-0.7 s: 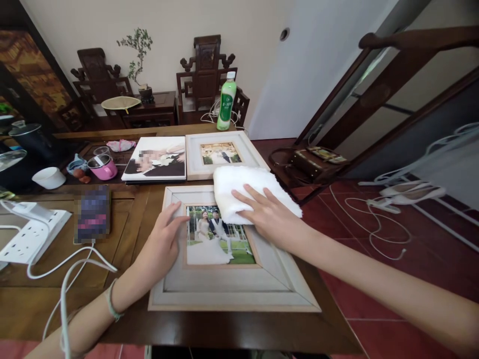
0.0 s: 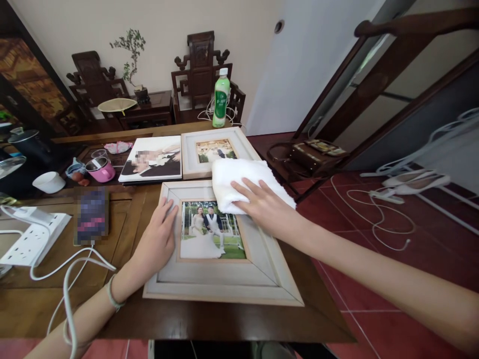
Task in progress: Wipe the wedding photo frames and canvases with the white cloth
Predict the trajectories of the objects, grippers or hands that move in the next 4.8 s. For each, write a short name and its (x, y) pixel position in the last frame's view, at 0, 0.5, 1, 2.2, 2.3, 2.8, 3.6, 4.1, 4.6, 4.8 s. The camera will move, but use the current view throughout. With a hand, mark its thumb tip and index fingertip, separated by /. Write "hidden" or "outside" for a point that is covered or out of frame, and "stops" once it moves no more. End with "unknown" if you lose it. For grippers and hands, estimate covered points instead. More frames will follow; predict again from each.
white fluffy cloth: (245, 186) (243, 183) (277, 275) (252, 197) (249, 189) (240, 209) (251, 181) (293, 249) (254, 189) (267, 209)
right hand: (256, 206)/(231, 202) (257, 204)/(228, 201) (257, 315)/(252, 316) (266, 216)/(236, 215) (257, 212)/(230, 208) (257, 241)/(219, 231) (246, 193)/(237, 204) (273, 267)/(264, 279) (265, 207)/(234, 207) (267, 229)/(242, 231)

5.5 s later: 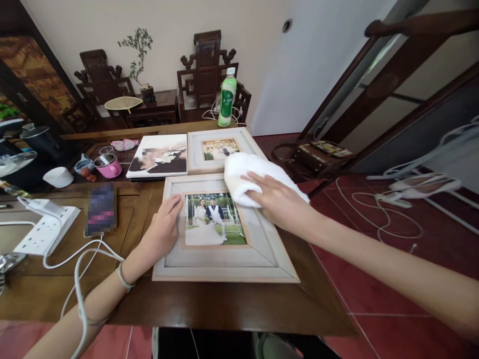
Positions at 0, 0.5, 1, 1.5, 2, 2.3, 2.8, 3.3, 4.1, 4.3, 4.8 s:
white fluffy cloth: (260, 179) (288, 240) (258, 190) (270, 213) (260, 195) (254, 186) (270, 246) (249, 192) (247, 187) (246, 185) (252, 257)
right hand: (269, 199)/(242, 197) (273, 268)/(254, 267) (271, 213)/(238, 206) (278, 243)/(244, 240) (269, 221)/(235, 213) (258, 210)/(230, 202) (258, 277)/(235, 274) (248, 217)/(224, 211) (258, 210)/(222, 205) (255, 207)/(224, 206) (240, 286)/(223, 290)

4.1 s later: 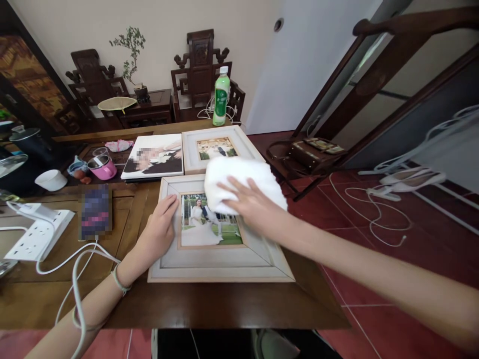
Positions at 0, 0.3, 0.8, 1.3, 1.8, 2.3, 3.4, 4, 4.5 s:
white fluffy cloth: (242, 185) (241, 184) (249, 256) (230, 188) (241, 265) (226, 188) (216, 205) (212, 198) (215, 235)
right hand: (253, 208)/(218, 204) (250, 206)/(220, 205) (237, 285)/(220, 289) (237, 212)/(212, 213) (231, 299)/(217, 306) (225, 212)/(208, 214) (214, 236)/(197, 236) (205, 222)/(190, 223) (222, 273)/(198, 270)

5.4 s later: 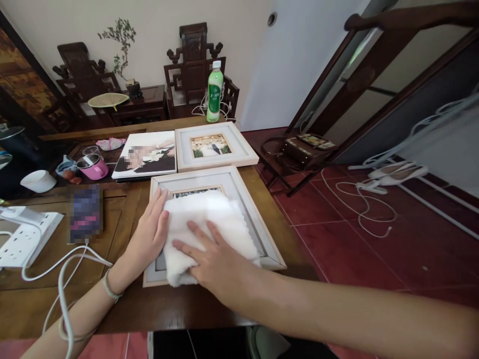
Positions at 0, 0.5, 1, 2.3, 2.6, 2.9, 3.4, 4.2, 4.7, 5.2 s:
white fluffy cloth: (208, 233) (248, 234) (242, 235) (189, 179) (228, 179) (249, 178) (236, 171) (253, 198) (256, 205) (258, 205)
left hand: (166, 212)/(169, 192) (165, 216)/(172, 201) (164, 216)/(173, 201) (160, 213)/(150, 187) (158, 214)/(156, 188) (158, 219)/(169, 199) (158, 221)/(173, 203) stops
right hand: (197, 279)/(186, 275) (232, 271)/(220, 274) (224, 275)/(215, 278) (192, 202)/(179, 204) (224, 200)/(214, 203) (259, 194)/(234, 199) (245, 193)/(225, 183) (255, 221)/(230, 213) (254, 231)/(233, 226) (254, 230)/(234, 230)

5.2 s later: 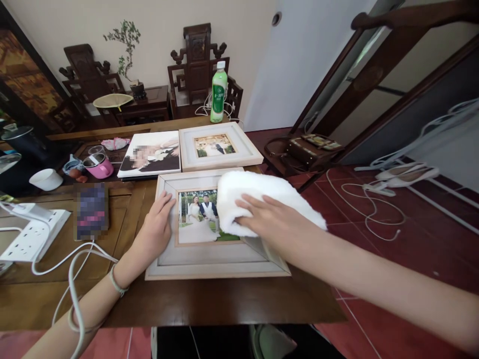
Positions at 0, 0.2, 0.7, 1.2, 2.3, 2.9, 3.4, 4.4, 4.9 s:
white fluffy cloth: (263, 203) (251, 188) (273, 230) (256, 192) (266, 230) (220, 198) (235, 186) (258, 251) (237, 181)
right hand: (258, 229)/(238, 229) (258, 205)/(240, 213) (264, 253)/(256, 263) (266, 210)/(247, 220) (269, 261)/(248, 264) (210, 221)/(205, 224) (230, 208)/(223, 211) (245, 274)/(236, 277) (252, 200)/(224, 199)

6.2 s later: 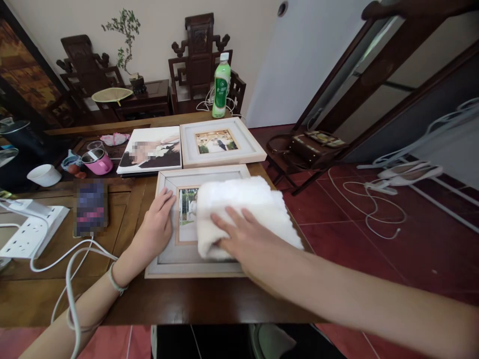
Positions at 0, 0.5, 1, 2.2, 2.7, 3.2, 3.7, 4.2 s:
white fluffy cloth: (244, 217) (232, 208) (233, 208) (234, 247) (215, 184) (226, 235) (217, 207) (217, 214)
right hand: (236, 256)/(216, 245) (235, 238)/(206, 230) (230, 243)/(207, 235) (240, 298)/(208, 280) (223, 209)/(197, 209) (238, 285)/(207, 270) (219, 238)/(196, 236) (216, 250)/(201, 248)

